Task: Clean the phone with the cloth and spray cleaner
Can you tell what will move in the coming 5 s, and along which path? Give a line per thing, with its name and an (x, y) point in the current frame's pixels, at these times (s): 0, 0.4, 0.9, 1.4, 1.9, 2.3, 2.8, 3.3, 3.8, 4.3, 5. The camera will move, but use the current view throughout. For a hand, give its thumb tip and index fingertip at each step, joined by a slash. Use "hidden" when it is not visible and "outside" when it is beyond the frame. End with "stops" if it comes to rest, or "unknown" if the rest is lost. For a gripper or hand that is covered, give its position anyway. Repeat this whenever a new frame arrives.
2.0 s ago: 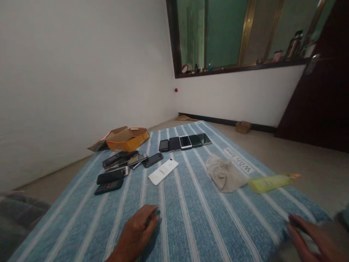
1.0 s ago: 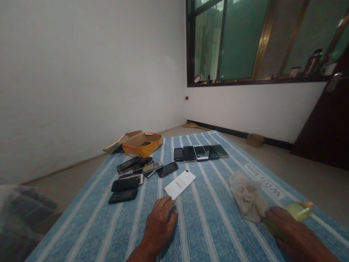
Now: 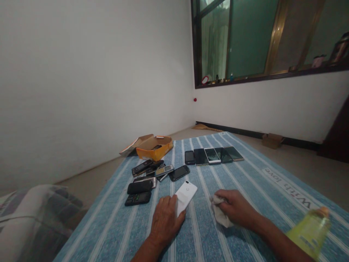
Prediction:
white smartphone: (183, 198) (163, 211) (164, 206) (163, 209) (176, 204) (179, 198) (189, 210) (191, 226) (195, 236) stops
light grey cloth: (221, 210) (215, 207) (217, 206) (217, 206) (217, 206) (216, 206) (219, 201) (191, 205) (203, 201) (206, 193) (203, 189)
left hand: (181, 210)/(178, 201) (158, 227)/(157, 213) (160, 220)/(157, 209) (161, 219)/(156, 210) (172, 217)/(171, 206) (177, 209)/(175, 201) (185, 203)/(194, 208) (191, 215)/(191, 212) (196, 218)/(207, 227) (199, 221)/(202, 228) (200, 221)/(203, 224)
right hand: (221, 204)/(218, 210) (217, 206)/(209, 199) (219, 205)/(210, 199) (219, 204)/(211, 198) (218, 202)/(211, 200) (219, 202)/(211, 199) (214, 189)/(211, 187) (183, 231)/(177, 221) (203, 204)/(198, 202) (199, 213)/(192, 207) (200, 214)/(191, 206)

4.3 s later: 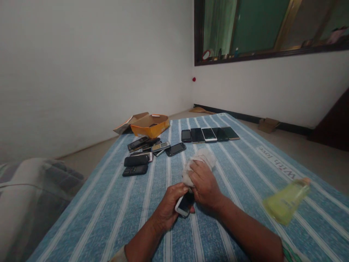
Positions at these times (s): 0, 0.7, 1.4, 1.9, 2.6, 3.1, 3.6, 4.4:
white smartphone: (187, 200) (185, 199) (186, 191) (181, 193) (182, 193) (185, 188) (185, 183) (180, 180)
left hand: (190, 187)/(193, 193) (191, 187)/(194, 190) (191, 186)/(195, 185) (189, 185)/(192, 185) (190, 186)/(193, 182) (189, 187)/(191, 185) (186, 177)/(184, 181) (183, 172)/(185, 178)
right hand: (190, 181)/(184, 176) (192, 182)/(183, 175) (196, 175)/(189, 168) (192, 184)/(180, 177) (191, 183)/(182, 176) (199, 179)/(189, 177) (196, 173)/(190, 174) (188, 171)/(181, 171)

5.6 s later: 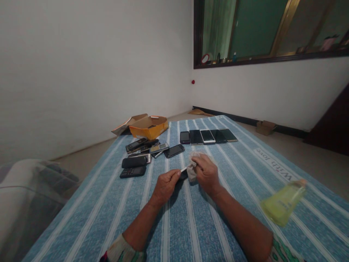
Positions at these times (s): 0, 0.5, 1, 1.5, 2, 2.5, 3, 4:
white smartphone: (183, 175) (182, 177) (183, 175) (185, 174) (181, 176) (180, 185) stops
light grey cloth: (196, 167) (201, 163) (203, 162) (200, 171) (200, 171) (193, 170) (184, 169) (177, 160)
yellow-green spray bottle: (282, 202) (282, 202) (282, 202) (282, 202) (282, 202) (282, 202) (282, 202) (218, 177)
left hand: (181, 173)/(184, 178) (182, 173)/(184, 179) (181, 173)/(184, 180) (181, 174)/(184, 179) (174, 169)/(175, 173) (192, 172)/(188, 161) (180, 169)/(182, 165) (169, 161)/(172, 161)
right hand: (198, 165)/(188, 161) (191, 168)/(185, 170) (193, 167)/(186, 166) (205, 164)/(198, 160) (203, 162)/(200, 159) (195, 165)/(194, 160) (262, 169)/(264, 164) (206, 165)/(212, 151)

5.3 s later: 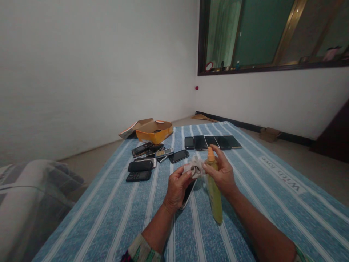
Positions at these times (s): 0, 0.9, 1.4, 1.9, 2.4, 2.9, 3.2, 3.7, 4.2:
light grey cloth: (195, 168) (189, 159) (187, 159) (181, 156) (181, 157) (182, 159) (185, 164) (189, 168) (194, 178)
yellow-green spray bottle: (214, 189) (216, 193) (215, 193) (215, 193) (217, 193) (239, 191) (303, 219) (319, 234) (319, 234)
left hand: (193, 170)/(194, 165) (180, 161)/(180, 158) (178, 161)/(179, 158) (177, 160)/(175, 156) (176, 160)/(175, 156) (181, 163)/(177, 159) (184, 166)/(179, 162) (188, 169)/(183, 164) (194, 176)/(192, 173)
right hand: (203, 166)/(209, 147) (201, 169)/(199, 152) (200, 169)/(199, 153) (199, 169)/(198, 152) (200, 168)/(199, 152) (229, 157)/(231, 145) (284, 175)/(283, 167) (282, 174)/(280, 167) (192, 173)/(190, 172)

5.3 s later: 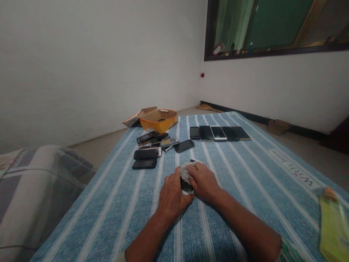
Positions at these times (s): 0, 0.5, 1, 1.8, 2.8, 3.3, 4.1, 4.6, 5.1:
white smartphone: (189, 180) (188, 177) (189, 176) (189, 178) (190, 175) (192, 174) (196, 171) (195, 172) (192, 176)
light grey cloth: (189, 172) (191, 169) (187, 171) (188, 168) (191, 160) (191, 158) (185, 168) (181, 174) (196, 157)
left hand: (189, 193)/(181, 168) (187, 191)/(178, 162) (188, 191)/(177, 163) (190, 186)/(180, 180) (189, 185)/(183, 171) (190, 185)/(186, 174) (186, 181)/(180, 165) (181, 187)/(183, 189) (185, 187)/(180, 192)
right hand: (190, 179)/(186, 171) (194, 172)/(190, 174) (190, 178)/(187, 180) (186, 176)/(185, 176) (189, 168)/(184, 167) (188, 168)/(184, 168) (184, 174)/(180, 177) (181, 181)/(178, 187) (198, 163)/(193, 168)

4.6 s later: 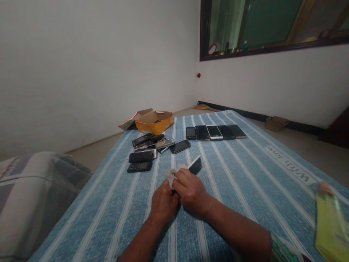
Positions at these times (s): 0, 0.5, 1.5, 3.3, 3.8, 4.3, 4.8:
white smartphone: (188, 173) (185, 177) (187, 174) (175, 180) (173, 187) (175, 183) (176, 181)
light grey cloth: (174, 176) (190, 158) (202, 159) (175, 163) (169, 171) (176, 163) (177, 161)
left hand: (176, 189)/(178, 191) (180, 189)/(175, 194) (181, 189)/(178, 194) (176, 181)/(180, 181) (177, 183)/(177, 191) (177, 182)/(177, 189) (177, 182)/(178, 188)
right hand: (174, 183)/(172, 189) (192, 164)/(187, 169) (204, 161)/(198, 160) (177, 173)/(172, 177) (172, 180)/(169, 184) (174, 177)/(171, 179) (175, 176)/(171, 179)

